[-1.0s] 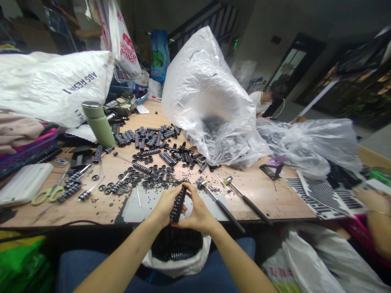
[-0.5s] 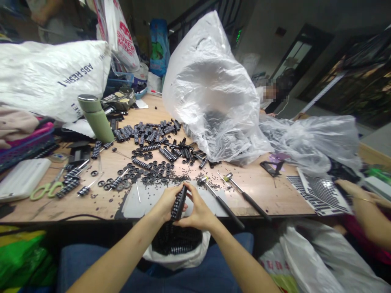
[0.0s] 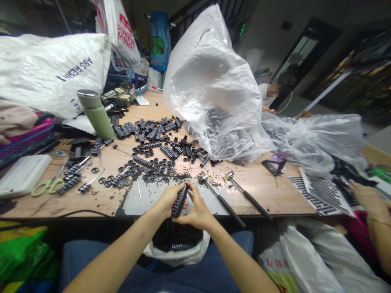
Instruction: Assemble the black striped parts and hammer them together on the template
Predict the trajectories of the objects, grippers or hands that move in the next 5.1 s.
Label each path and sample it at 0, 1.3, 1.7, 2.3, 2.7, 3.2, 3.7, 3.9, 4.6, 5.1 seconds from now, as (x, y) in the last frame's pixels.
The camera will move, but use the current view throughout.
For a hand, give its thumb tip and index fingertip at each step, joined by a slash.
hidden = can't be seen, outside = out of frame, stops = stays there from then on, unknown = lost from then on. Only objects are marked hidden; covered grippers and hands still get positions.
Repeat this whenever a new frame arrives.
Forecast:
mallet with black handle: (222, 200) (213, 209) (195, 216) (213, 188) (214, 190) (216, 193) (216, 193) (216, 193) (216, 193) (222, 197)
black striped part: (142, 161) (142, 161) (142, 161) (149, 165) (153, 167) (172, 178) (174, 195) (174, 198) (178, 200) (184, 196)
black plastic strip: hidden hidden hidden hidden hidden (180, 182) (179, 195) (179, 197) (181, 200) (188, 195)
left hand: (185, 184)/(187, 190) (198, 213)/(195, 192) (192, 206)/(195, 193) unknown
right hand: (175, 221)/(185, 183) (217, 215)/(212, 221) (199, 217)/(197, 223) (206, 174)/(206, 173) (198, 157)/(195, 157) (178, 200)/(181, 165) (172, 223)/(182, 175) (173, 225)/(182, 175) (175, 217)/(185, 181) (220, 198)/(222, 200)

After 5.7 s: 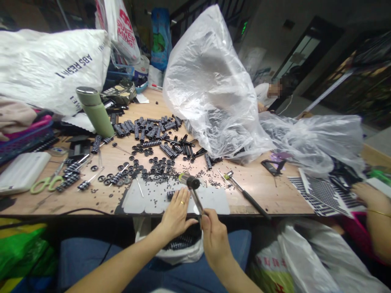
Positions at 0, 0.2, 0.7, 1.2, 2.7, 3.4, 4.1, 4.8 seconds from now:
mallet with black handle: (202, 214) (188, 213) (200, 201) (215, 189) (222, 200) stops
black striped part: (177, 195) (179, 192) (180, 187) hidden hidden hidden hidden hidden
black striped part: (168, 151) (168, 151) (168, 151) (169, 151) (165, 178) (157, 194) (170, 201) (165, 187)
black plastic strip: hidden hidden hidden hidden (185, 176) (176, 191) (180, 206) (189, 203)
left hand: (196, 218)/(191, 194) (191, 211)/(189, 189) (186, 200)/(189, 189) (166, 144)/(163, 145) (177, 177)/(172, 180) (171, 185)/(169, 184) (176, 184)/(180, 180) (172, 186)/(172, 181)
right hand: (203, 215)/(197, 217) (192, 213)/(189, 218) (204, 202)/(203, 209) (215, 185)/(216, 186) (184, 189)/(184, 176) (176, 199)/(172, 202) (172, 235)/(185, 183) (181, 225)/(195, 184)

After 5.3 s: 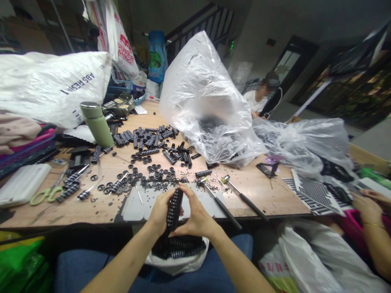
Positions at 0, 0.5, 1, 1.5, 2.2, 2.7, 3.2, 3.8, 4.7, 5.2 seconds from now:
mallet with black handle: (219, 203) (219, 203) (217, 199) (212, 211) (215, 201) stops
black striped part: (173, 209) (176, 210) (184, 200) (184, 199) (185, 220) hidden hidden hidden hidden hidden
black plastic strip: (178, 209) (180, 209) (188, 198) (190, 197) (185, 218) hidden hidden hidden hidden hidden
black striped part with metal rod: (119, 183) (119, 183) (119, 183) (119, 183) (119, 183) (97, 192) (90, 190) (79, 187) (64, 189) hidden
left hand: (176, 190)/(181, 191) (181, 191)/(185, 194) (179, 206)/(188, 199) (187, 209)/(189, 196) (176, 201)/(178, 199) (109, 192)/(117, 187) (38, 212)/(47, 210) (77, 198)/(83, 196) (141, 208)/(144, 190) (82, 178)/(84, 173)
right hand: (172, 239)/(180, 187) (174, 230)/(183, 189) (214, 202)/(217, 200) (212, 212)/(209, 222) (213, 202)/(214, 210) (204, 197)/(208, 194) (162, 194)/(165, 191) (155, 195)/(156, 194) (144, 189)/(147, 196) (154, 191)/(157, 195)

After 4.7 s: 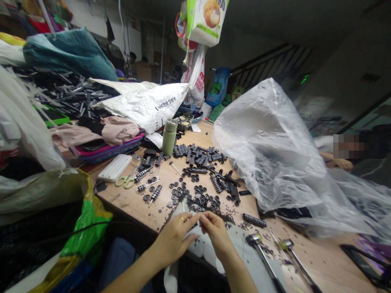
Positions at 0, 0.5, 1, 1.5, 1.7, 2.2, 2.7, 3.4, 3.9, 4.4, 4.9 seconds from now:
mallet with black handle: (268, 265) (268, 265) (268, 265) (268, 265) (268, 265) (268, 265) (268, 265) (268, 265) (268, 265) (268, 265) outside
black striped part: (159, 160) (159, 160) (159, 160) (208, 218) (204, 211) (204, 208) (216, 212) (227, 245) (234, 256) (240, 254) (236, 252)
black plastic strip: hidden hidden hidden hidden hidden hidden (230, 222) (252, 267) (245, 261) (247, 254) (244, 253)
left hand: (193, 235)/(200, 215) (150, 176)/(152, 172) (163, 158)/(161, 160) (199, 227)/(204, 218) (206, 223)/(210, 210) (211, 208)/(209, 200) (233, 216)/(226, 217) (243, 230)/(242, 226) (249, 239)/(248, 242) (238, 258)/(246, 248) (233, 251)/(245, 250)
right hand: (200, 215)/(199, 222) (206, 219)/(204, 223) (211, 227)/(209, 232) (223, 189)/(223, 187) (225, 182)/(225, 181) (239, 196)/(237, 195) (232, 231)/(228, 216) outside/(263, 240) (234, 287)/(253, 238) (242, 268)/(255, 245) outside

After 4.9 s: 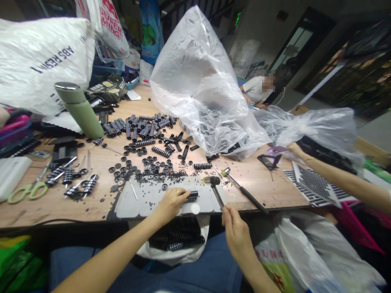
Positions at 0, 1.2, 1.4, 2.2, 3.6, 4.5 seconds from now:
mallet with black handle: (222, 208) (210, 212) (192, 217) (210, 183) (226, 201) (226, 201)
black striped part: (161, 151) (161, 151) (161, 151) (161, 148) (179, 200) (195, 194)
black plastic strip: (185, 152) (185, 152) (185, 152) (185, 152) (183, 198) (197, 192)
left hand: (183, 198)/(192, 193) (200, 223)/(194, 195) (195, 219)/(194, 197) (167, 142)/(165, 140) (186, 179)/(189, 183) (189, 199)/(198, 189)
right hand: (225, 209)/(221, 212) (209, 215)/(205, 221) (192, 217)/(192, 225) (199, 166)/(197, 166) (176, 225)/(188, 177) (198, 205)/(207, 182)

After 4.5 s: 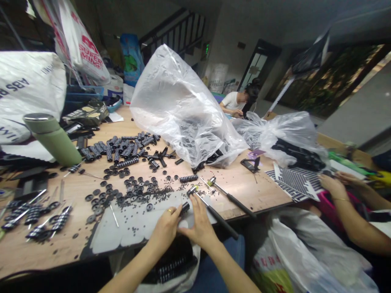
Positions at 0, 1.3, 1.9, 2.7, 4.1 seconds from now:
mallet with black handle: (214, 212) (187, 240) (208, 228) (211, 210) (211, 210)
black striped part: (182, 211) (173, 215) (178, 212) hidden hidden
black striped part: (188, 178) (188, 178) (188, 178) (180, 184) (163, 201)
black plastic strip: hidden hidden hidden (196, 168) (167, 213)
left hand: (176, 218)/(184, 205) (187, 230)/(186, 206) (171, 220)/(179, 210) (179, 183)/(179, 181) (169, 203)/(169, 201)
right hand: (185, 223)/(192, 196) (188, 242)/(185, 249) (210, 226)/(209, 235) (199, 172)/(198, 171) (167, 227)/(167, 191)

